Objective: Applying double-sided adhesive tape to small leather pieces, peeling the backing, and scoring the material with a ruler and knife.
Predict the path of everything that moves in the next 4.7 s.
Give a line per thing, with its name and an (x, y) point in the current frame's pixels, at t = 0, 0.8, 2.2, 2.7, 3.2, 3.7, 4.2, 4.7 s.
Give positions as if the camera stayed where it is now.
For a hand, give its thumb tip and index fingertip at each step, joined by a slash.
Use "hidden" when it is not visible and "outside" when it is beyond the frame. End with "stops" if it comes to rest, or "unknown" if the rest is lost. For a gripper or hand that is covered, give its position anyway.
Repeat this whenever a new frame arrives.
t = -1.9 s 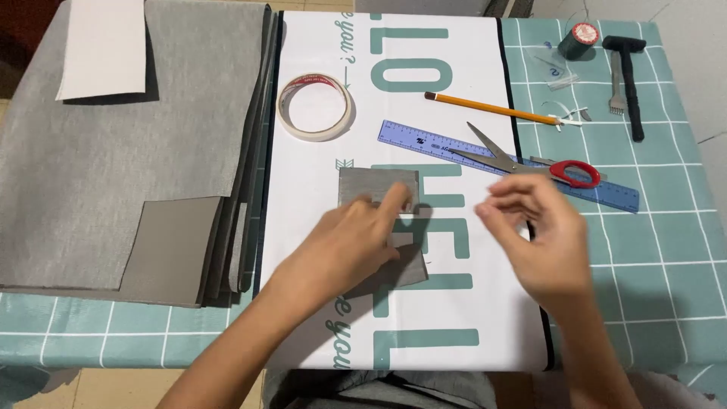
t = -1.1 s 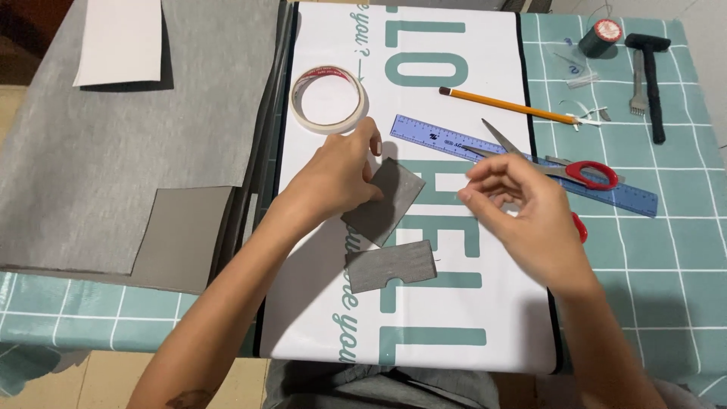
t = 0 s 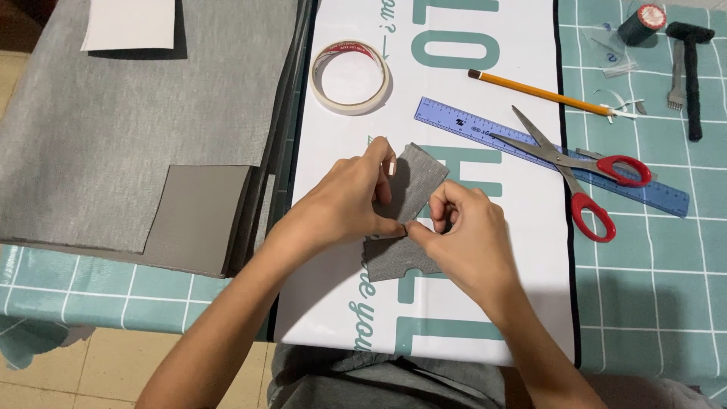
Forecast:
right hand: (415, 231)/(436, 230) (421, 228)/(434, 220) (418, 229)/(433, 219) (416, 229)/(431, 218) (415, 226)/(434, 215) (413, 225)/(433, 216) (414, 228)/(429, 226) (416, 229)/(431, 226)

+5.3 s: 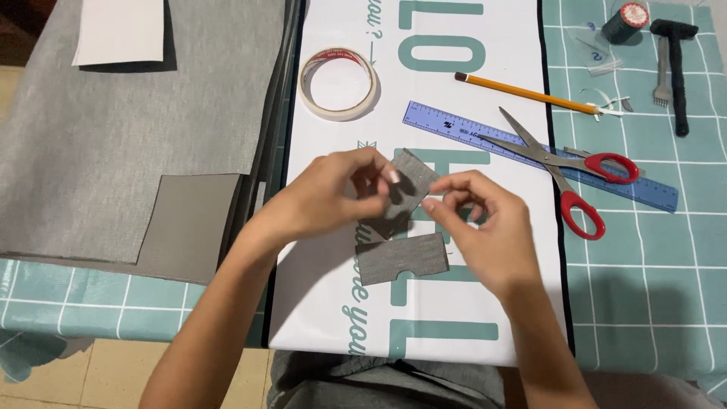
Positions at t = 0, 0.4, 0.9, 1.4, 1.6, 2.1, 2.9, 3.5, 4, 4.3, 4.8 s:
roll of double-sided tape: (338, 83) (338, 83) (338, 83) (338, 83) (336, 80) (397, 87) (399, 102) (403, 120) (413, 121) (418, 126) (421, 129)
red-handled scissors: (549, 159) (549, 159) (549, 159) (549, 159) (549, 159) (558, 177) (499, 158) (483, 174) (480, 176) stops
left hand: (388, 205)/(393, 188) (394, 158)/(429, 181) (428, 182)/(446, 198) (335, 122)/(340, 97) (326, 119)/(337, 117) (399, 136)/(416, 103) (407, 136)/(410, 95) (409, 147)/(420, 97) (417, 159)/(430, 120) (423, 164)/(436, 133) (423, 167)/(440, 131)
right hand: (427, 207)/(431, 195) (436, 181)/(433, 169) (447, 177)/(448, 174) (584, 155)/(596, 128) (574, 207)/(585, 163) (582, 217)/(575, 199) (481, 230)/(501, 156) (480, 241)/(490, 179) (472, 245)/(488, 186) (470, 245)/(484, 184) (466, 249)/(481, 183)

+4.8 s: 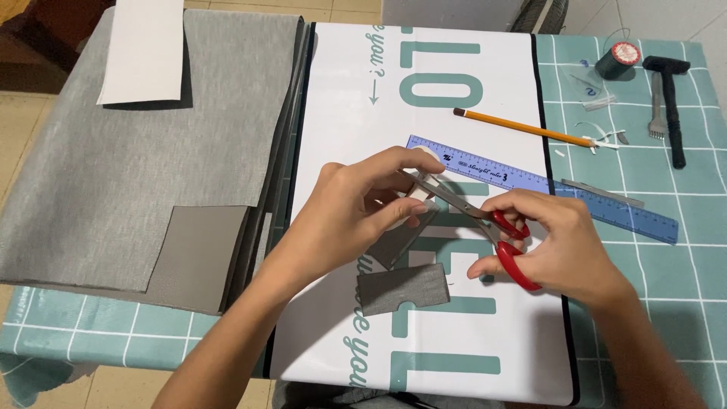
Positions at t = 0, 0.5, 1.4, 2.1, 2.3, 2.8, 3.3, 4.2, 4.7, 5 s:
roll of double-sided tape: (421, 176) (418, 176) (327, 170) stops
red-handled scissors: (478, 215) (476, 214) (475, 191) (494, 178) (523, 165) stops
small white strip of tape: hidden hidden hidden hidden (422, 166) (460, 199) (452, 209) (439, 212) stops
left hand: (425, 206)/(440, 174) (425, 210)/(433, 130) (408, 157)/(412, 143) (389, 144)/(400, 156) (416, 168)/(419, 169) (425, 169)/(452, 195) (433, 182)/(451, 216) (402, 218)/(417, 215) (401, 217)/(416, 218) (405, 216)/(421, 215)
right hand: (470, 282)/(483, 216) (470, 279)/(485, 220) (471, 218)/(512, 187) (501, 204)/(526, 176) (546, 206)/(562, 163) (477, 199)/(472, 192) (461, 212)/(456, 190) (447, 211)/(446, 218) stops

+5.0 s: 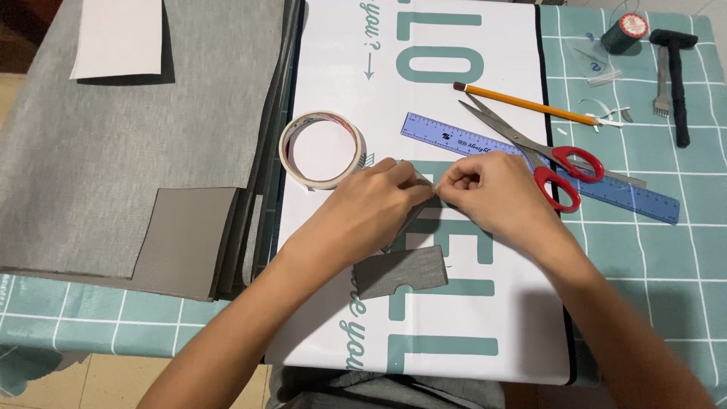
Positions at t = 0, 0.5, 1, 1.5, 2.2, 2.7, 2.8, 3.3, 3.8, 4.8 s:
gray rectangular leather piece: (409, 216) (419, 195) (413, 186) (416, 197) (416, 199) (415, 200) (417, 200) (414, 195) (415, 197) (399, 205)
left hand: (402, 198)/(420, 197) (404, 196)/(422, 199) (398, 204)/(417, 203) (398, 203)/(413, 207) (403, 201)/(414, 205) (401, 203)/(409, 206) (402, 203)/(408, 207) (405, 201)/(407, 205) (404, 201)/(408, 205) (360, 210)/(369, 223)
right hand: (442, 193)/(447, 198) (437, 194)/(446, 193) (435, 190)/(456, 185) (440, 194)/(438, 193) (445, 198)/(445, 195) (445, 202)/(444, 200) (442, 202)/(444, 198) (435, 200)/(440, 196) (438, 189)/(440, 191) (420, 238)/(403, 235)

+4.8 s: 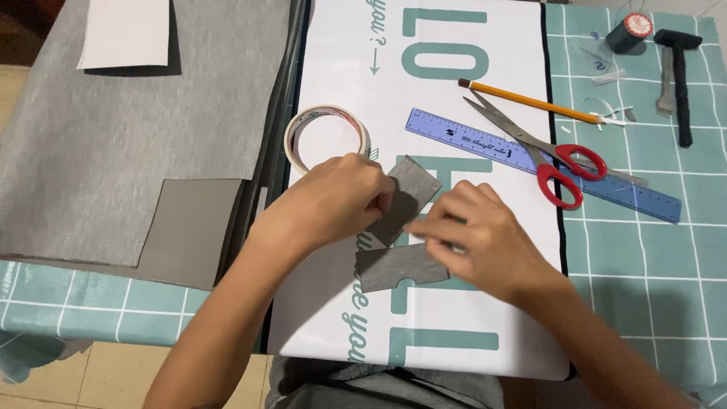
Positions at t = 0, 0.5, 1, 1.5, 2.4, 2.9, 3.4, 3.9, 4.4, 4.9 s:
gray rectangular leather piece: (403, 199) (400, 196) (398, 198) (403, 194) (432, 143) (431, 146) (424, 150) (412, 138) (435, 149) (445, 138)
gray leather piece with notch: (402, 266) (402, 266) (401, 266) (427, 274) (591, 112) (576, 144) (501, 236) (485, 223) (502, 200) (482, 176)
left hand: (364, 203)/(372, 216) (366, 218)/(374, 213) (369, 196)/(375, 195) (402, 208)/(377, 171) (417, 136)/(419, 129) (422, 142)/(388, 162) (426, 146)/(428, 130) (412, 139)/(396, 140) (442, 175)/(434, 141) (427, 158)/(438, 146)
right hand: (424, 232)/(407, 229) (410, 229)/(402, 237) (420, 268)/(413, 245) (435, 283)/(433, 272) (599, 133)/(615, 114) (605, 153)/(606, 118) (487, 235)/(469, 168) (490, 241)/(501, 225) (517, 205)/(539, 184) (506, 182)/(507, 171)

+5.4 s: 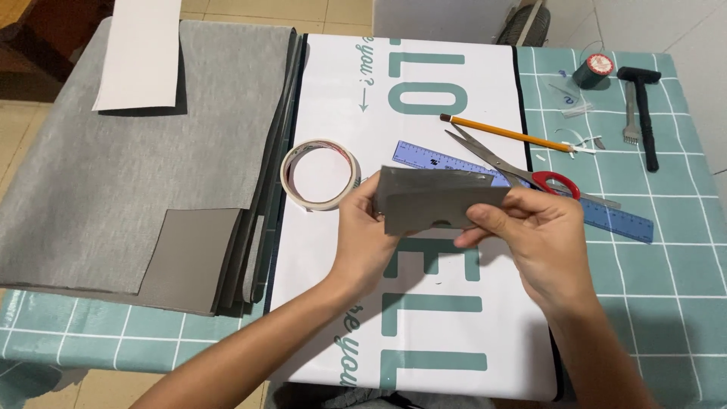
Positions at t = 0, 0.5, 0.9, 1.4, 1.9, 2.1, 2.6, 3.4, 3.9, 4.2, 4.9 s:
gray rectangular leather piece: (429, 180) (433, 170) (438, 165) (444, 166) (439, 210) (444, 219) (446, 213) (412, 175) (439, 213) (421, 221) (444, 225)
gray leather piece with notch: (445, 210) (445, 200) (453, 193) (455, 194) (683, 181) (679, 188) (665, 198) (532, 167) (514, 226) (484, 215) (472, 184)
left hand: (430, 214)/(424, 180) (425, 205)/(432, 168) (431, 205)/(439, 185) (430, 209)/(442, 192) (433, 216)/(438, 232) (422, 211)/(448, 242) (423, 205)/(455, 227) (409, 187)/(409, 184) (448, 230)/(455, 222) (452, 222)/(442, 239) (414, 186)/(397, 220)
right hand: (471, 210)/(482, 223) (481, 196)/(488, 221) (500, 190)/(488, 198) (504, 194)/(495, 200) (654, 177)/(667, 168) (659, 181)/(649, 184) (634, 191)/(631, 190) (561, 167)/(540, 175) (534, 194)/(518, 206) (515, 200)/(499, 193) (512, 183)/(506, 182)

